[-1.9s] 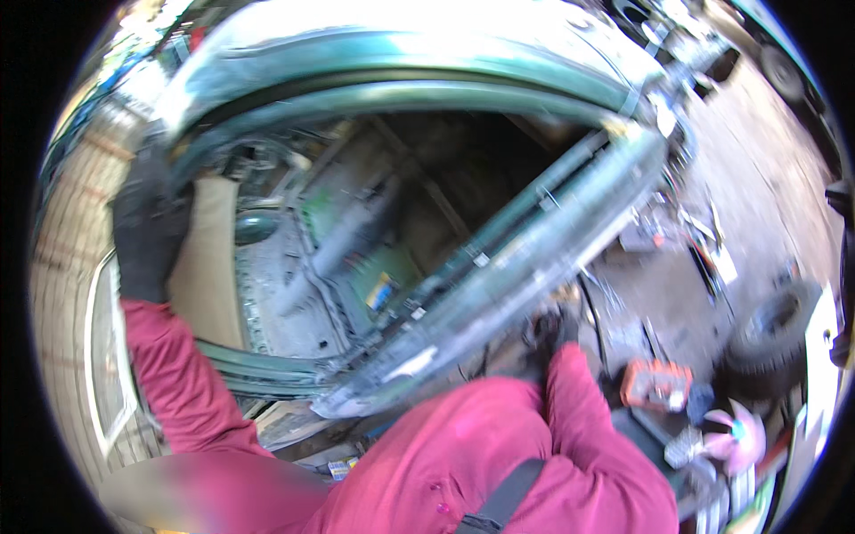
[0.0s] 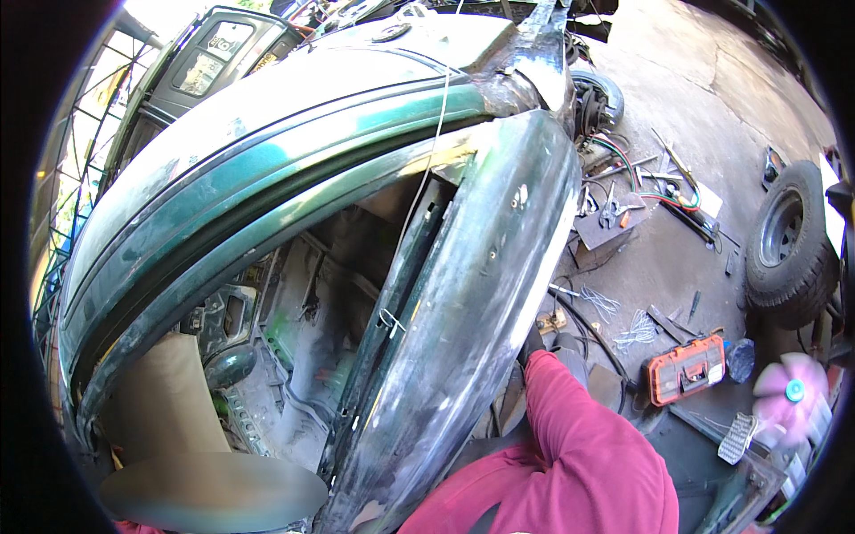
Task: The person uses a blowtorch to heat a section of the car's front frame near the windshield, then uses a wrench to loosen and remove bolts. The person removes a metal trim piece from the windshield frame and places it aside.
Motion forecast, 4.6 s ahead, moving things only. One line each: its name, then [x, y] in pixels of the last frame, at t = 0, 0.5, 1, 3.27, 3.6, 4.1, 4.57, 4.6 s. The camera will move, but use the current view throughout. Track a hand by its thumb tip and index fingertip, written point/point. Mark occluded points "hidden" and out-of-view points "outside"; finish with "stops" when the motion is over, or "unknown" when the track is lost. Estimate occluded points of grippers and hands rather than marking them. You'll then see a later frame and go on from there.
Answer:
ratchet wrench with socket extension: hidden hidden hidden hidden hidden [650, 220] [647, 187] [638, 183]
green sanded car door: hidden hidden hidden [412, 356] [414, 346] [429, 358] stops

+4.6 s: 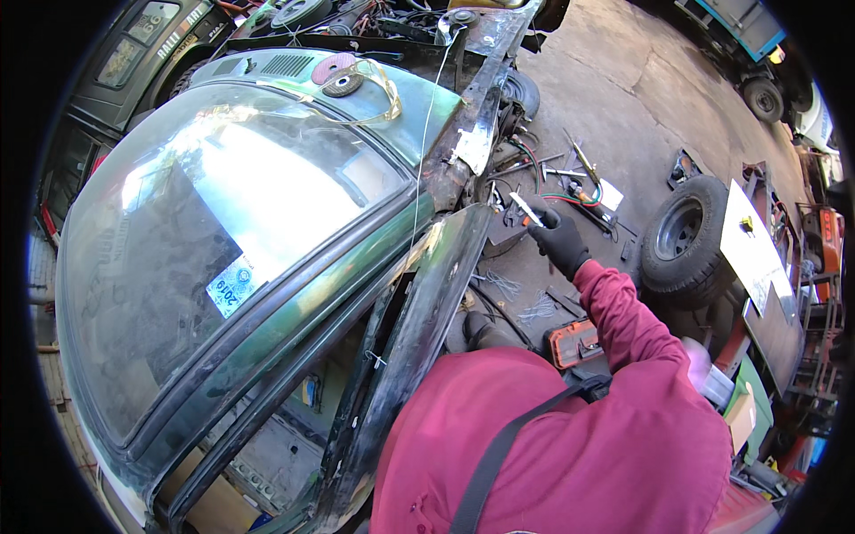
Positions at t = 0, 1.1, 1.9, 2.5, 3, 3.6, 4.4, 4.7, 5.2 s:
ratchet wrench with socket extension: [538, 224] [523, 222] [520, 233] [524, 231] [526, 227] [526, 215] [529, 214] stops
left hand: [164, 502]/[152, 518] [166, 499]/[149, 510] [167, 505]/[150, 508] [158, 502]/[143, 506] [158, 501]/[141, 504] [161, 505]/[143, 509] stops
right hand: [531, 226]/[528, 211] [526, 181]/[507, 199] [535, 232]/[516, 218] [530, 234]/[517, 221] [532, 230]/[519, 222] [523, 218]/[527, 199] [522, 198]/[524, 212] [514, 206]/[528, 201] [516, 206]/[526, 203]

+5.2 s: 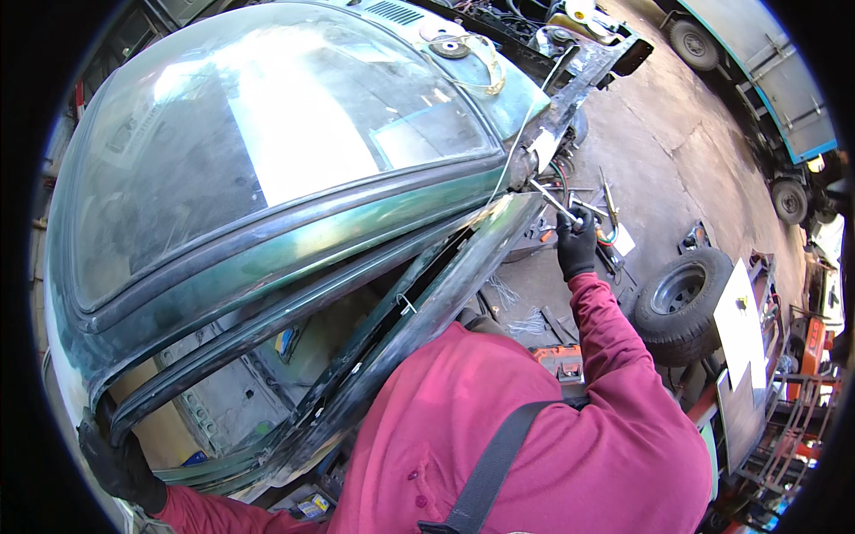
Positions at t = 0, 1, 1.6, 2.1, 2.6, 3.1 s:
ratchet wrench with socket extension: [572, 220] [552, 247] [525, 250] stops
green sanded car door: [397, 318] [376, 310] [360, 316] [377, 325] [381, 335] [406, 296]
left hand: [103, 411]/[85, 411] [89, 392]/[80, 407] [93, 391]/[77, 404] [103, 398]/[85, 409] [108, 402]/[88, 414] [111, 410]/[90, 422]
right hand: [560, 212]/[568, 213] [547, 239]/[550, 244] [521, 247]/[524, 250] stops

